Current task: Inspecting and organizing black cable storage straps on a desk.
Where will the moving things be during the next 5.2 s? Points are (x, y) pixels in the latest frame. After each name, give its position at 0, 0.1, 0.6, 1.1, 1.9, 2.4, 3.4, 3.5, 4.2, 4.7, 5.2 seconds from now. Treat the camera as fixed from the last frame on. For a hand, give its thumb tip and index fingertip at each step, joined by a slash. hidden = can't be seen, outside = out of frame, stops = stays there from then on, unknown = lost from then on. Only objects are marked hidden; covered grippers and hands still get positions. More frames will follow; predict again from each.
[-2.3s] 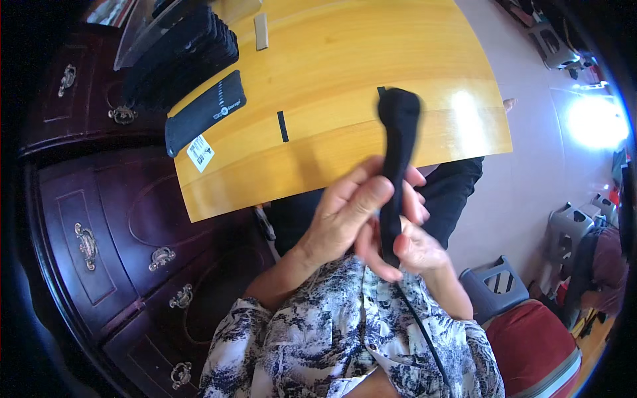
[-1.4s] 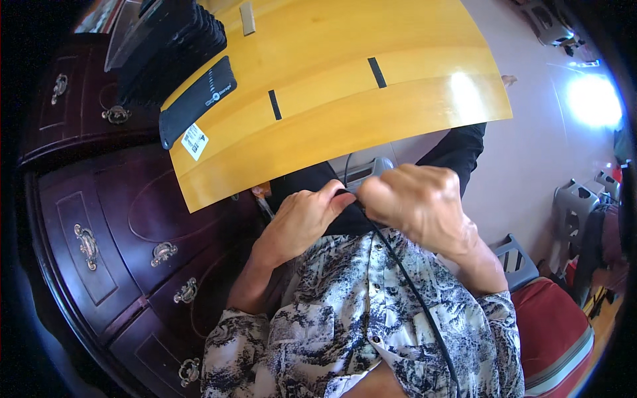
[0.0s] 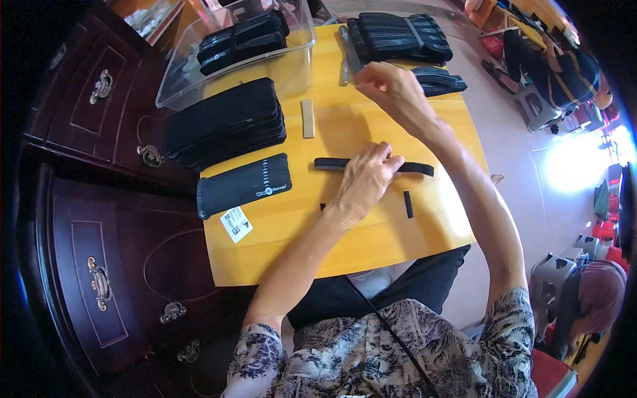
bunch of black straps: (374, 165) (374, 167) (371, 166) (368, 163) (366, 162) (353, 171) (366, 166) (367, 164) (359, 162) (361, 162) (366, 162)
thin metal tool: (344, 72) (344, 72) (334, 63) (419, 109) hidden hidden (429, 161) (430, 159) (442, 152) (421, 152) (424, 156)
left hand: (395, 173)/(400, 161) (393, 175)/(398, 160) (395, 175)/(398, 161) (396, 173)/(402, 156) (394, 169)/(395, 156) (385, 162)/(384, 159) (402, 166)/(404, 155) (404, 164)/(405, 153) (400, 162)/(394, 148) (403, 164)/(398, 151) (404, 164)/(401, 150)
right hand: (360, 86)/(362, 81) (346, 78)/(351, 73) (338, 69)/(345, 65) (433, 116)/(435, 109) (432, 142)/(434, 138) (397, 148)/(393, 141) (434, 162)/(432, 158) (435, 160)/(433, 157) (450, 153)/(450, 149) (431, 147)/(436, 144) (431, 158)/(428, 154)

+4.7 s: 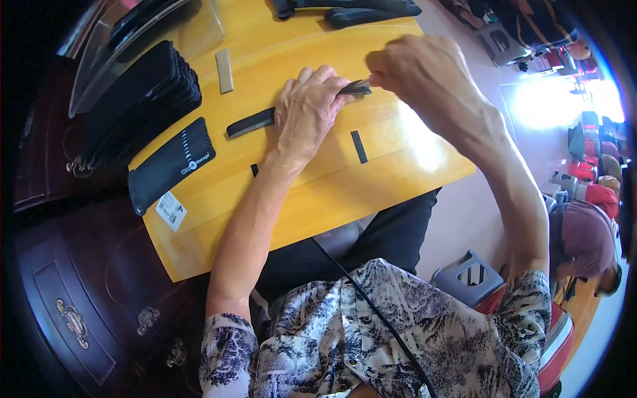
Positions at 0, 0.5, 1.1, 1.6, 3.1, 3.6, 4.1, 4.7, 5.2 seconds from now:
thin metal tool: (369, 81) (377, 88) (381, 84) hidden hidden (396, 86) (392, 77) (365, 78) (376, 76)
right hand: (383, 74)/(389, 71) (386, 89)/(383, 86) (394, 85)/(394, 78) (382, 80)/(383, 72) (348, 62)/(346, 50) (402, 83)/(402, 84) (397, 79)/(398, 75) (377, 54)/(383, 50) (382, 68)/(390, 64)

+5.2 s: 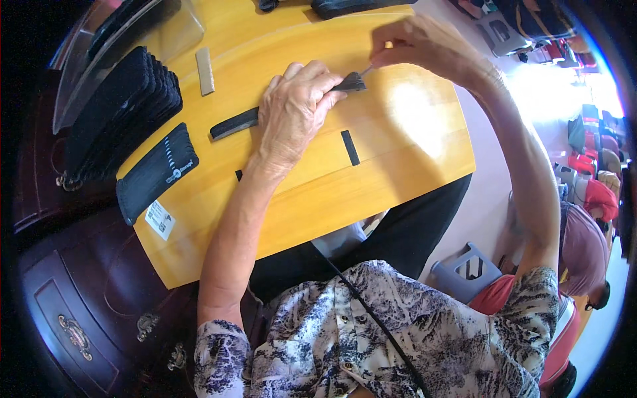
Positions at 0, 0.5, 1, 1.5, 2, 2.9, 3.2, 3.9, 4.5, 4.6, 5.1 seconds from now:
thin metal tool: (370, 69) (397, 80) (368, 73) (351, 73) (365, 75) (387, 80) (365, 86) (379, 86) (395, 79) (386, 78) (367, 75)
right hand: (377, 60)/(387, 56) (406, 79)/(406, 79) (378, 71)/(390, 63) (368, 50)/(378, 44) (348, 65)/(356, 57) (398, 81)/(403, 75) (379, 79)/(391, 73) (383, 82)/(385, 81) (407, 81)/(411, 77) (397, 79)/(404, 74) (380, 72)/(393, 63)

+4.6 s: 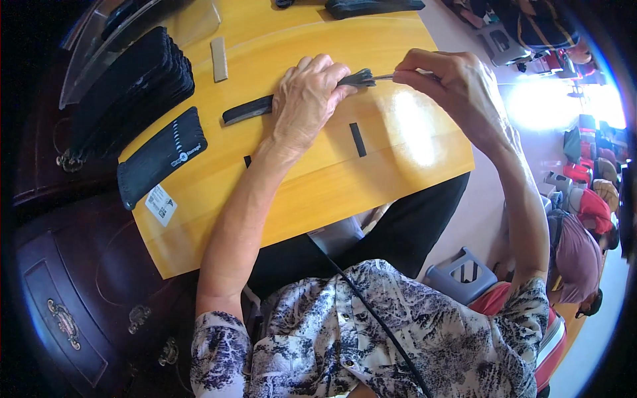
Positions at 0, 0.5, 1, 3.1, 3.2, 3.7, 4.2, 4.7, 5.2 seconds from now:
thin metal tool: (392, 76) (374, 73) (370, 76) hidden hidden (363, 73) (383, 84) (393, 76) (397, 64)
right hand: (403, 76)/(408, 73) (387, 69)/(398, 62) (380, 69)/(390, 63) (379, 70)/(380, 63) (367, 62)/(369, 59) (368, 69)/(362, 54) (391, 83)/(397, 88) (402, 79)/(417, 77) (361, 68)/(358, 51)

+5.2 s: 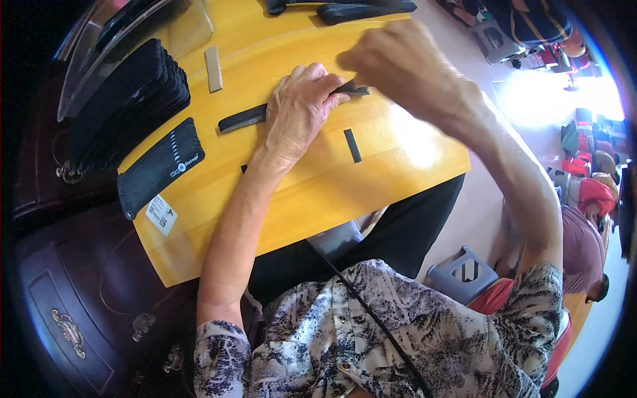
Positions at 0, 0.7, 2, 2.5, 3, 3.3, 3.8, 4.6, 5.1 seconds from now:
bunch of black straps: (294, 104) (297, 105) (314, 99) (298, 100) (371, 177) (422, 178) (434, 180) (423, 173) (448, 165)
thin metal tool: (387, 68) (392, 53) (262, 1) stops
left hand: (344, 100)/(339, 84) (348, 100)/(340, 86) (366, 94)/(360, 79) (344, 99)/(341, 84) (408, 211)/(436, 193) (415, 225)/(444, 216) (423, 215)/(448, 200) (401, 211)/(394, 202) (422, 214)/(415, 203)
right hand: (352, 73)/(349, 56) (404, 53)/(410, 59) (543, 313)/(496, 282) outside (477, 324)/(484, 303) (444, 261)/(457, 241) (446, 225)/(441, 226) (418, 228)/(420, 202) (458, 189)/(441, 177)

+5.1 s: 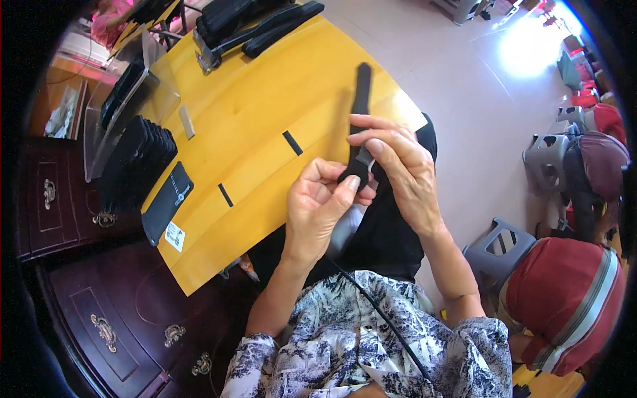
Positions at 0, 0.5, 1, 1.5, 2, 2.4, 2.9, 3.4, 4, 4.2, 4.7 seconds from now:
bunch of black straps: (359, 124) (316, 129) (340, 125) (326, 111) (246, 164) (244, 191) (239, 169) (248, 140) (282, 61) (274, 37) (240, 37)
single black strap: hidden hidden hidden (333, 114) (288, 40) (312, 43) (262, 29) (262, 29) (262, 29) (262, 29) hidden
single black strap: hidden hidden hidden hidden hidden hidden (269, 91) (282, 54) (282, 54) (281, 33) (271, 29)
single black strap: hidden hidden hidden hidden hidden hidden (261, 93) (338, 79) (353, 53) (358, 57) (289, 32)
left hand: (353, 179)/(346, 172) (275, 143)/(310, 138) (321, 154)/(355, 160) (327, 157)/(344, 135) (246, 231)/(256, 199) (249, 249)/(259, 218) (249, 217)/(260, 190) (263, 177)/(270, 160) (287, 77)/(295, 70) (281, 50)/(285, 45) (249, 52)/(255, 47)
right hand: (375, 142)/(360, 138) (310, 150)/(307, 137) (340, 162)/(333, 154) (349, 81)/(334, 93) outside (340, 19)/(336, 29) (283, 61)/(285, 53) (371, 49)/(368, 52) (372, 28)/(375, 32) (379, 33)/(381, 36) (325, 7)/(323, 9)

